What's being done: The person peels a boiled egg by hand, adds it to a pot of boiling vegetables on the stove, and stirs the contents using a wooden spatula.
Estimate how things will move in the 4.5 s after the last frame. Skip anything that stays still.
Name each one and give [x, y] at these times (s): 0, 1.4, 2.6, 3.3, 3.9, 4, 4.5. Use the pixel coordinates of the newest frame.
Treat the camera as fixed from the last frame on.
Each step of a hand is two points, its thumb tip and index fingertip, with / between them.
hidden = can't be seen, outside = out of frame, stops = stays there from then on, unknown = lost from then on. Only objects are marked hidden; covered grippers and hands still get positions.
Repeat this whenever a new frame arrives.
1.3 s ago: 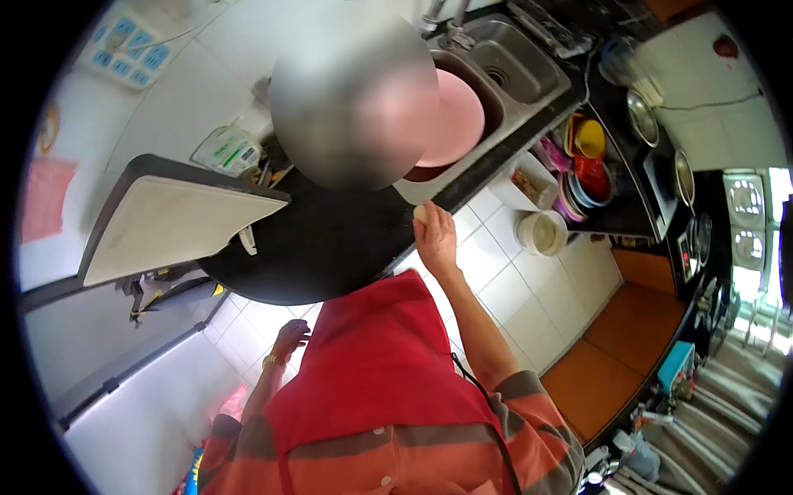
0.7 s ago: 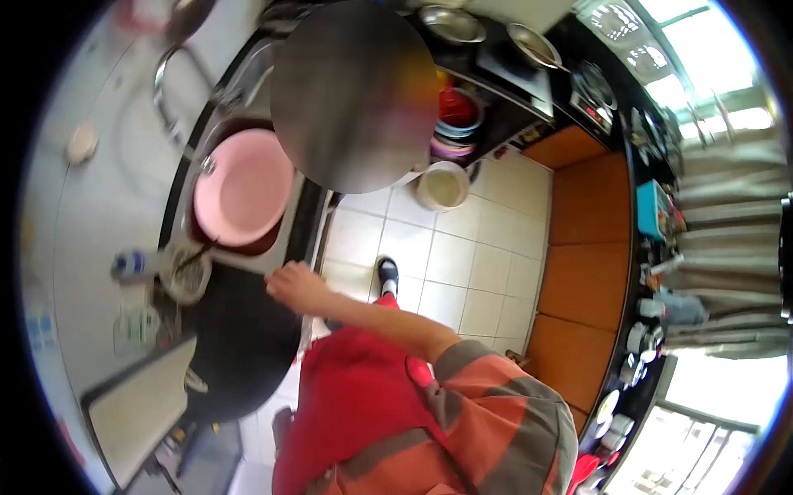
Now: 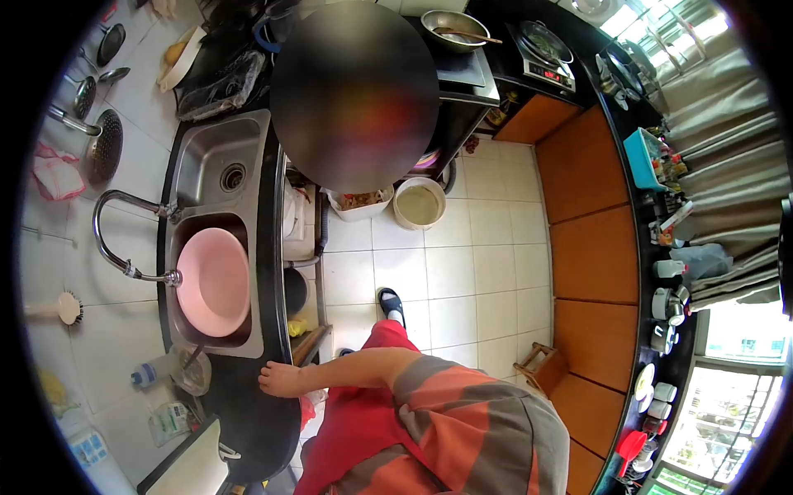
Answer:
left hand: [305, 413]/[309, 411] [361, 125]/[356, 112] [361, 114]/[354, 109] stops
right hand: [271, 395]/[261, 385] [367, 116]/[359, 121] [369, 106]/[363, 112] [366, 110]/[365, 110] [363, 109]/[358, 110] [364, 110]/[358, 111] [371, 110]/[366, 112]

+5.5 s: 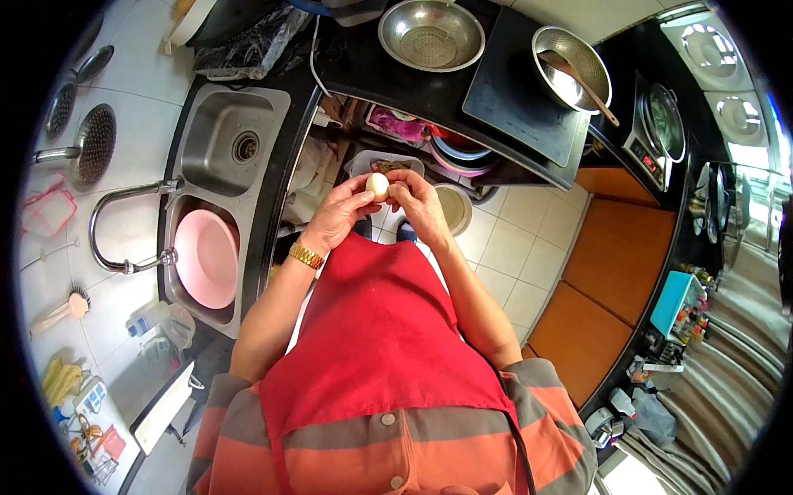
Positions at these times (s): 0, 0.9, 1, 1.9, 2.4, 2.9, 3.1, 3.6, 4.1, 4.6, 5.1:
boiled egg: [377, 186] [373, 180] [373, 179] [374, 182] [372, 185] [373, 186] [373, 189] [373, 191] [367, 181] [364, 180] [343, 186]
left hand: [370, 192]/[378, 177] [370, 188]/[377, 170] [373, 187]/[379, 171] [376, 185]/[377, 171] [378, 188]/[376, 176] [377, 190]/[377, 175] [378, 192]/[381, 178] [377, 193]/[376, 180] [368, 185]/[366, 170] [363, 182]/[361, 171] [331, 182]/[342, 179]
right hand: [393, 184]/[388, 180] [391, 177]/[385, 178] [387, 178]/[381, 181] [390, 172]/[385, 176] [388, 178]/[386, 178] [386, 178]/[386, 184] [384, 179]/[384, 187] [389, 175]/[386, 184] [378, 184]/[380, 178] [374, 188]/[378, 175] [408, 181]/[409, 177]

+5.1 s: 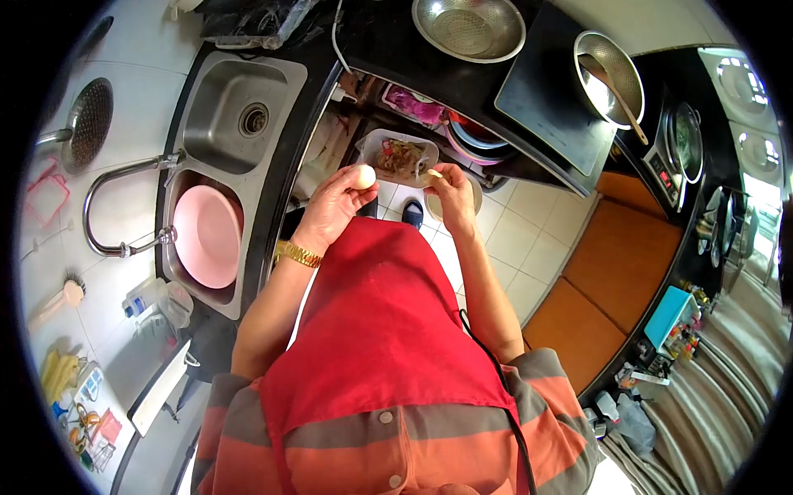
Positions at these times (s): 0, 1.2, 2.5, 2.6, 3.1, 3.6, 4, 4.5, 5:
boiled egg: [363, 177] [377, 172] [419, 173] [413, 173] [395, 175] [385, 166] [424, 178] [559, 267] [643, 228]
left hand: [350, 172]/[362, 169] [363, 153]/[380, 162] [399, 176]/[407, 156] [406, 182]/[415, 155] [387, 185]/[396, 159] [361, 157]/[376, 158] [410, 176]/[429, 184] [585, 285]/[588, 292] [672, 251]/[672, 246]
right hand: [431, 174]/[432, 170] [398, 175]/[400, 155] [440, 168]/[417, 173] [433, 167]/[410, 172] [407, 171]/[393, 178] [406, 177]/[409, 160] [428, 211]/[440, 181] [592, 313]/[596, 303] [616, 327]/[614, 324]

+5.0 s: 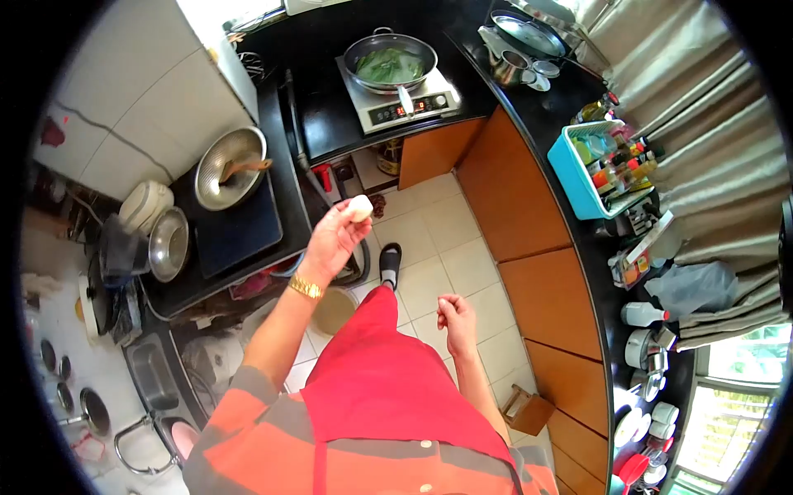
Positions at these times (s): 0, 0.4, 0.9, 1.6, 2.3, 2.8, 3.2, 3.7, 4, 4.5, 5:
boiled egg: [358, 208] [374, 96] [388, 93] [387, 89] [387, 89] [387, 89] [387, 89] [387, 89] [385, 90] [397, 87] [398, 74]
wooden spatula: [244, 167] [244, 167] [244, 167] [244, 167] [244, 167] [236, 173] [284, 108] [428, 63] [400, 61] [386, 61] [420, 62]
green okra pods: [389, 67] [389, 67] [389, 67] [389, 67] [389, 67] [389, 67] [389, 67] [389, 67] [369, 71] [376, 83] [380, 68]
left hand: [346, 202]/[352, 195] [380, 82]/[376, 79] [389, 73]/[389, 72] [410, 145]/[410, 151] [365, 174]/[366, 178] [331, 213]/[332, 212] [334, 190]/[335, 191] [347, 184]/[346, 187] [355, 197]/[352, 199] [367, 205]/[364, 208] [359, 204]/[356, 206]
right hand: [442, 304]/[440, 303] [452, 226]/[451, 226] [471, 198]/[470, 199] [433, 156]/[429, 159] [331, 125]/[324, 123] [258, 171]/[251, 165] [312, 100]/[307, 94] [439, 56]/[436, 59] [412, 56]/[408, 55] [396, 54]/[393, 54] [435, 54]/[432, 54]

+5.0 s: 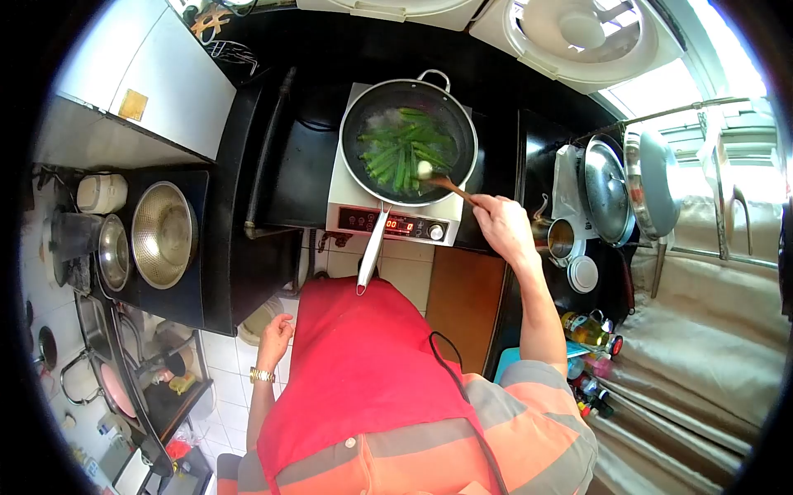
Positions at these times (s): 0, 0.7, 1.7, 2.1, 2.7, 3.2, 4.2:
boiled egg: [425, 170] [414, 172] [400, 164] [389, 166] [405, 175] [408, 175] [422, 171]
wooden spatula: [456, 189] [439, 153] [460, 176] [433, 136] [459, 138] [444, 138] [428, 206]
green okra pods: [405, 148] [407, 130] [409, 136] [389, 129] [404, 144] stops
right hand: [478, 206]/[477, 196] [451, 169]/[451, 160] [480, 189]/[476, 180] [454, 152]/[451, 141] [469, 161]/[471, 151] [457, 154]/[456, 145] [445, 226]/[442, 212]

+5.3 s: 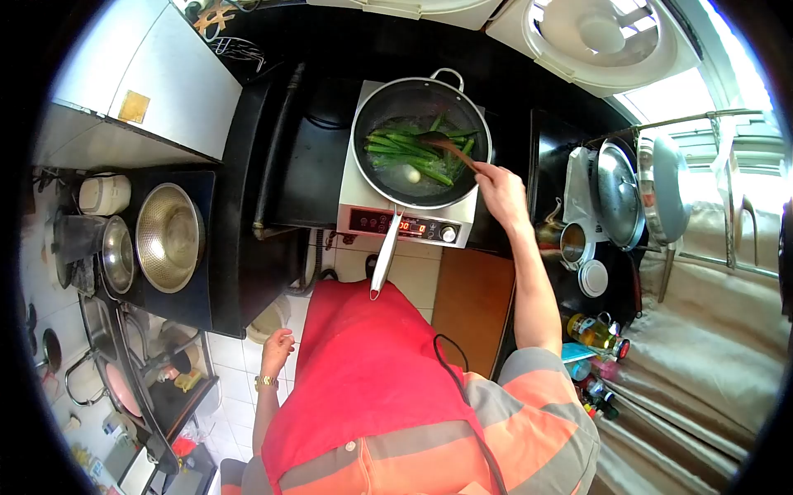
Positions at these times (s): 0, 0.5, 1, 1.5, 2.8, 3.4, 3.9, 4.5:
boiled egg: [411, 174] [413, 168] [420, 177] [411, 165] [427, 172] [436, 175] stops
wooden spatula: [458, 153] [471, 160] [491, 195] [453, 156] [465, 155] [450, 169] [465, 180] [468, 141]
green okra pods: [411, 148] [414, 130] [415, 143] [406, 130] [408, 148] [416, 138] stops
right hand: [481, 175]/[478, 164] [488, 178]/[484, 163] [512, 211]/[510, 198] [473, 178]/[471, 164] [482, 181]/[480, 179] [474, 193]/[466, 178] [484, 197]/[482, 187] [480, 151]/[479, 145]

